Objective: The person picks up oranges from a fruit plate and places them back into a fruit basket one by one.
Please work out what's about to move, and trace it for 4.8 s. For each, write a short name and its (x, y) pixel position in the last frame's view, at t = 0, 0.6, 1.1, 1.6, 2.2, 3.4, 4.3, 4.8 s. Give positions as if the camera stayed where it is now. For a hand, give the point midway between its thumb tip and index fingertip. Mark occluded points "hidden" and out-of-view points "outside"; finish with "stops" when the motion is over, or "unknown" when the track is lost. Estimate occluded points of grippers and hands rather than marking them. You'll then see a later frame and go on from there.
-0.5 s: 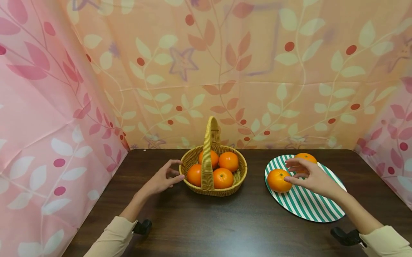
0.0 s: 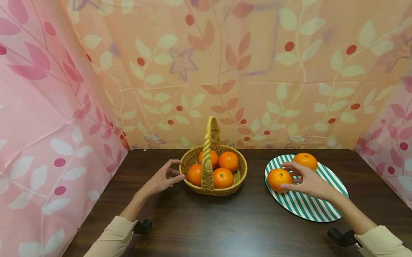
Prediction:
orange: (280, 181) (279, 174) (270, 164) (256, 155) (241, 156) (237, 164) stops
right hand: (283, 177) (280, 173) (272, 163) (259, 153) (243, 156) (264, 161) (309, 153) (316, 155)

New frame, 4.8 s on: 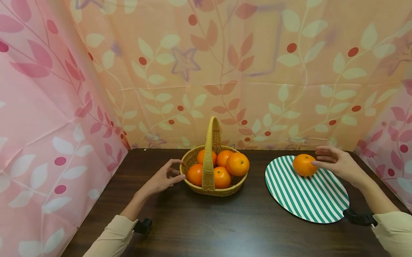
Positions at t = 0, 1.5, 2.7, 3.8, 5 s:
orange: (305, 165) (291, 152) (246, 144) (222, 157) (206, 170)
right hand: (316, 156) (293, 152) (248, 144) (223, 157) (233, 157)

